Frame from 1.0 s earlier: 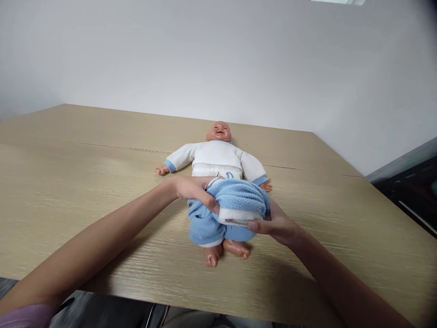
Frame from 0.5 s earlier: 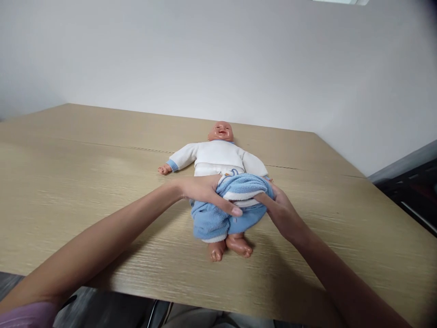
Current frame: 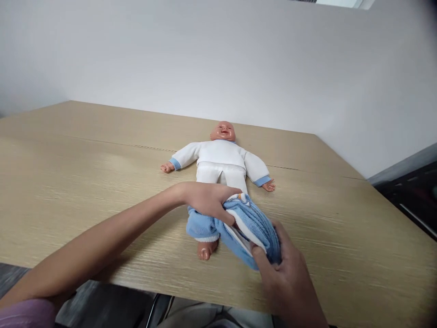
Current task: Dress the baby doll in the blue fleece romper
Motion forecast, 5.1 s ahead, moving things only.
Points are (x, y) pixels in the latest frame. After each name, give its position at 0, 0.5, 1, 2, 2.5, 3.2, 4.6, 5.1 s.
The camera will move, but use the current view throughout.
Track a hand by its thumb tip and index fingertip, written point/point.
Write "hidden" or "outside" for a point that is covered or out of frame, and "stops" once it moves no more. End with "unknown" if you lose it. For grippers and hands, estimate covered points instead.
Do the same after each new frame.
blue fleece romper: (239, 228) (236, 237) (235, 234) (226, 207) (220, 205) (212, 198) (214, 203) (216, 195)
left hand: (233, 226)/(242, 210) (229, 237)/(236, 208) (232, 240)/(238, 208) (207, 195)/(205, 191) (202, 182)/(206, 183) (208, 157)/(206, 164) (189, 179)/(191, 177) unknown
right hand: (250, 239)/(252, 226) (252, 254)/(252, 243) (247, 246)/(247, 228) (250, 190)/(250, 197) (242, 184)/(240, 187) (238, 168)/(239, 175) (252, 192)/(241, 180) (249, 180)/(237, 184)

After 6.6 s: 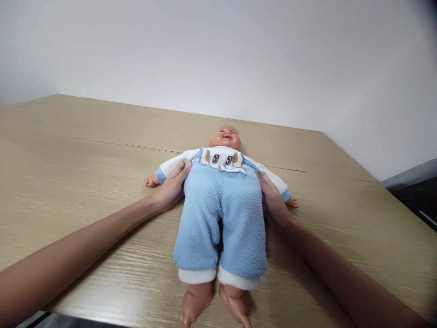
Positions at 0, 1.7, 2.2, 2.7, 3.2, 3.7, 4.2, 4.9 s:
baby doll in white top: (223, 182) (223, 180) (221, 182) (220, 187) (221, 187) (226, 191) (220, 187) (217, 187)
left hand: (196, 163)/(198, 164) (197, 173)/(195, 178) (182, 165)/(191, 166) (194, 162)/(191, 170) (188, 159)/(188, 161) (185, 160)/(187, 162) (180, 164)/(181, 160) (174, 150)/(173, 157)
right hand: (255, 172)/(248, 169) (251, 181)/(246, 190) (256, 181)/(255, 185) (253, 182)/(251, 180) (237, 134)/(236, 146) (177, 159)/(176, 164) (198, 145)/(186, 136) (190, 162)/(200, 164)

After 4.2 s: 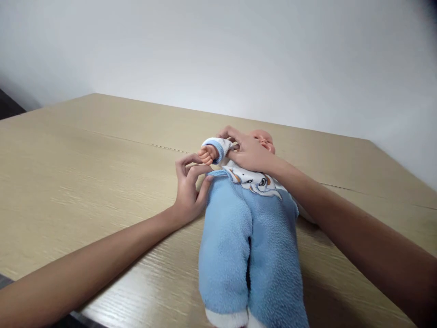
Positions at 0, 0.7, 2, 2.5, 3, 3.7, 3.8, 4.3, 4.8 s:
left hand: (210, 175)/(212, 171) (203, 158)/(200, 165) (223, 153)/(219, 158) unknown
right hand: (228, 153)/(216, 143) (221, 173)/(229, 175) (244, 162)/(242, 165) (248, 159)/(241, 159) (249, 157)/(245, 157) (247, 159)/(258, 166) (252, 165)/(263, 172) (310, 219)/(314, 197) (331, 207)/(342, 191)

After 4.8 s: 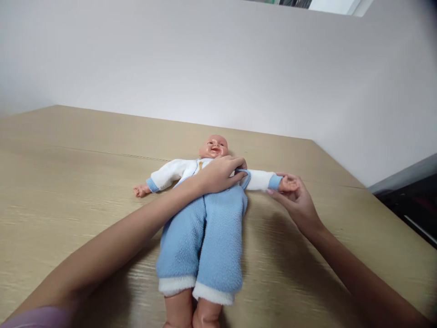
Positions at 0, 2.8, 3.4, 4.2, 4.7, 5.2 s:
left hand: (246, 174)/(244, 174) (227, 164)/(230, 162) (231, 162)/(226, 162) (244, 183)/(233, 186) (242, 182)/(241, 178) (242, 181)/(242, 175)
right hand: (268, 190)/(278, 178) (243, 173)/(236, 179) (265, 189)/(270, 179) (240, 185)/(241, 191) (240, 188)/(243, 182) (261, 198)/(266, 181)

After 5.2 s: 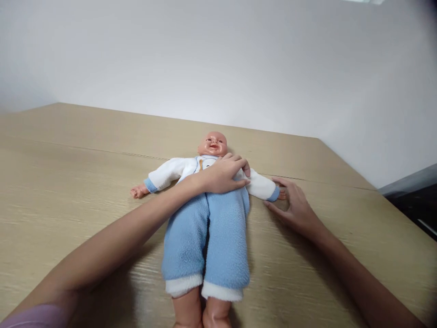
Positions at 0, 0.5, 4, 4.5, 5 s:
blue fleece romper: (208, 224) (205, 219) (148, 190) (162, 194) (178, 198)
baby doll in white top: (210, 197) (210, 195) hidden hidden (188, 172)
left hand: (247, 182)/(246, 176) (250, 192)/(255, 173) unknown
right hand: (266, 199)/(272, 181) (272, 192)/(276, 179) (198, 188)/(204, 189) (211, 191)/(211, 190) (246, 210)/(254, 216)

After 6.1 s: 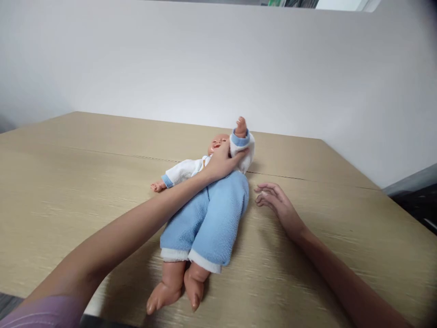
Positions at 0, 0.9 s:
left hand: (247, 151)/(244, 146) (191, 160)/(184, 167)

